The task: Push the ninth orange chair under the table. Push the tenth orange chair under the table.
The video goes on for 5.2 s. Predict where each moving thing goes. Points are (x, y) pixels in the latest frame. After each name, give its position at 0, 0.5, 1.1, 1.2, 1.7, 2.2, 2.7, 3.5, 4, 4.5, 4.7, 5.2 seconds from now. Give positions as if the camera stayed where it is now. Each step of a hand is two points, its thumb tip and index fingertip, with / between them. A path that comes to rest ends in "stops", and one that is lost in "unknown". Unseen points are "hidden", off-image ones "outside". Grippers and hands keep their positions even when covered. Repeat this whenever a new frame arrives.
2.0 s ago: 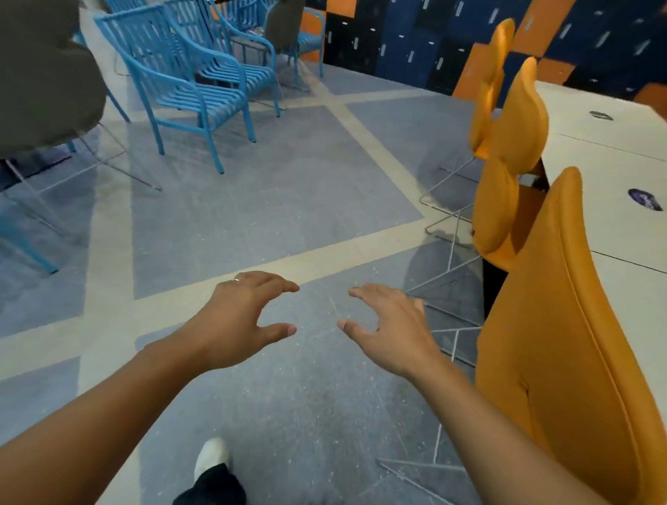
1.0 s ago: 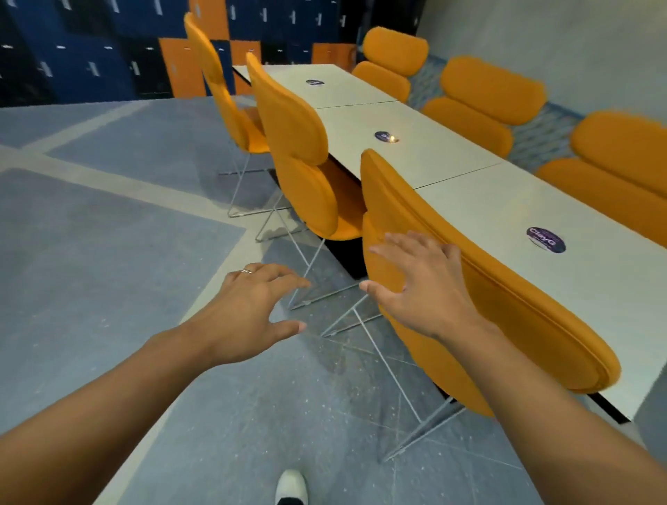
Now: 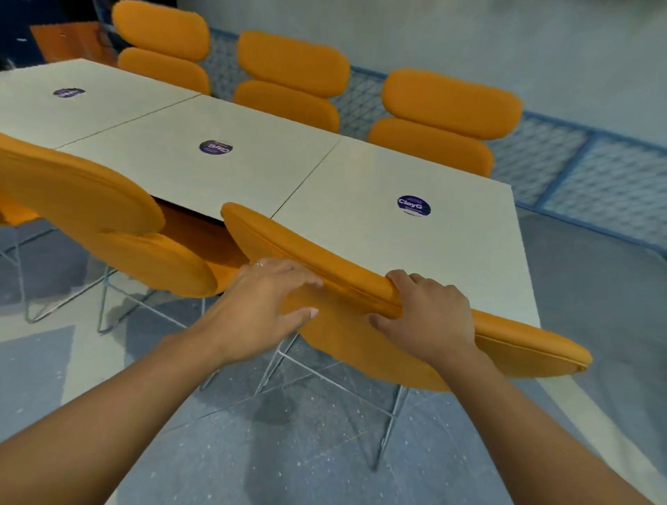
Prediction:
orange padded chair with wire legs: (375, 333) (362, 329) (362, 326) (364, 327) (384, 340) (377, 338) (375, 332) (369, 335) (369, 333) (375, 334) (382, 332) (382, 332)
left hand: (323, 309)/(327, 280) (324, 298)/(338, 248) (333, 299)/(320, 258) (339, 301)/(322, 261) (382, 329)/(350, 289) (378, 327)/(351, 283) (372, 318)/(346, 276) (364, 323)/(341, 279) (364, 323)/(345, 275) (354, 306)/(351, 265) (304, 301)/(305, 266) (28, 327)/(44, 289)
right hand: (367, 308)/(387, 278) (356, 308)/(392, 286) (405, 330)/(445, 305) (410, 331)/(449, 306) (457, 354)/(499, 335) (455, 351)/(496, 333) (446, 340)/(488, 326) (438, 350)/(486, 337) (443, 348)/(475, 316) (451, 314)/(458, 304) (402, 303)/(407, 293) (160, 328)/(182, 313)

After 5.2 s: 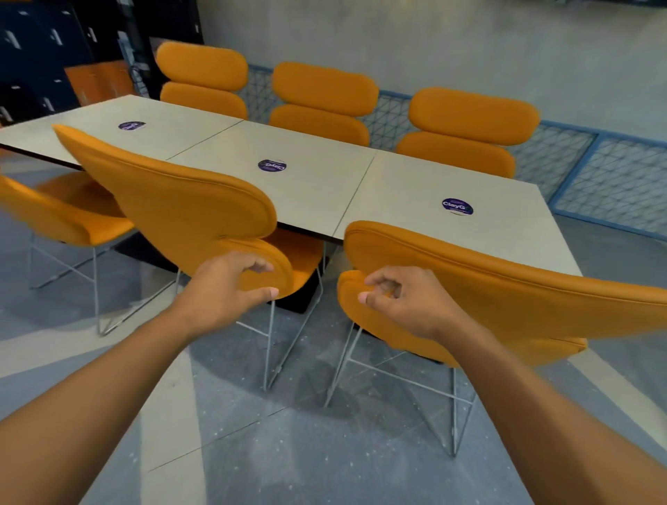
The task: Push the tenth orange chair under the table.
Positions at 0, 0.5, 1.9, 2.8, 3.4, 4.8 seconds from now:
orange padded chair with wire legs: (198, 224) (198, 224) (200, 226) (197, 227) (199, 224) (180, 220)
left hand: (278, 291)/(274, 266) (176, 266)/(177, 242) (142, 167)/(153, 154) (127, 172)/(129, 162) (140, 172)/(137, 161) (106, 162)/(108, 153)
right hand: (362, 290)/(364, 282) (255, 251)/(263, 241) (169, 184)/(200, 182) (172, 186)/(211, 180) (192, 183)/(227, 178) (148, 179)/(190, 176)

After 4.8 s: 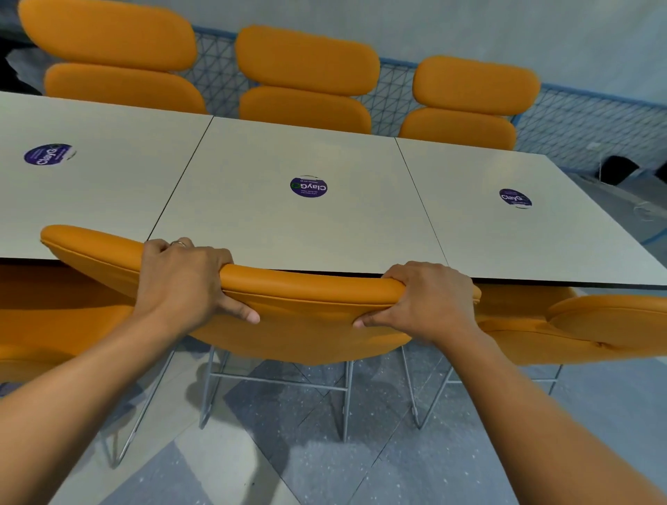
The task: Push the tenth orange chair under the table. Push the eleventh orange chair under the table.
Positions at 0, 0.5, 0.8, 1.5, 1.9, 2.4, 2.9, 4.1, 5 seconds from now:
orange padded chair with wire legs: (287, 318) (299, 323) (299, 323) (310, 319) (312, 316) (312, 315) (315, 314) stops
left hand: (271, 316)/(226, 283) (310, 335)/(261, 295) (306, 332)/(257, 300) (333, 325)/(285, 295) (338, 322)/(287, 291) (337, 320)/(291, 283) (313, 312)/(293, 266) outside outside
right hand: (352, 322)/(380, 285) (389, 327)/(409, 289) (387, 326)/(411, 292) (410, 323)/(438, 296) (414, 320)/(432, 284) (416, 320)/(430, 284) (419, 314)/(423, 275) outside outside

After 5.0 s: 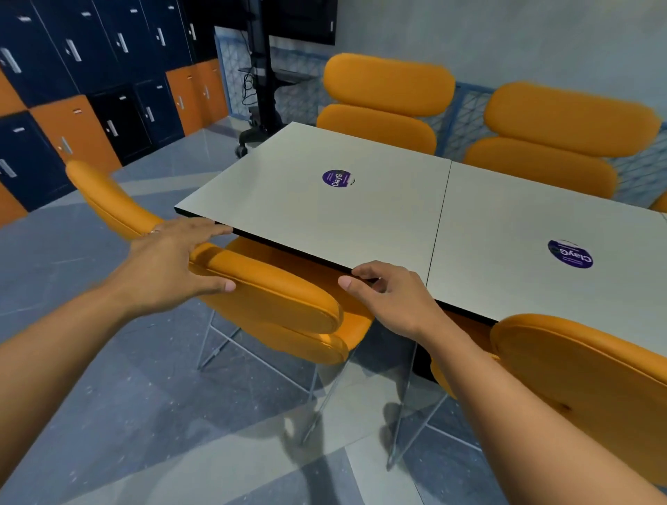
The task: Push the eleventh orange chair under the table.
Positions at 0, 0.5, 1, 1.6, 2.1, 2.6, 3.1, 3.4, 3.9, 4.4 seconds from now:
orange padded chair with wire legs: (250, 297) (237, 296) (214, 284) (229, 277) (249, 281) (243, 285) (243, 285) (240, 285) (240, 285) (231, 283)
left hand: (238, 284)/(233, 225) (194, 270)/(216, 240) (146, 249)/(169, 203) (164, 248)/(171, 220) (213, 270)/(211, 230) (189, 265)/(189, 233) (203, 270)/(200, 235) (196, 269)/(196, 233) (197, 268)/(202, 229) (181, 235)/(201, 232)
right hand: (344, 275)/(350, 268) (248, 272)/(272, 274) (191, 281)/(247, 256) (223, 277)/(278, 256) (276, 279)/(327, 264) (254, 288)/(309, 281) (265, 288)/(318, 279) (258, 288)/(312, 279) (258, 291)/(309, 271) (247, 266)/(299, 261)

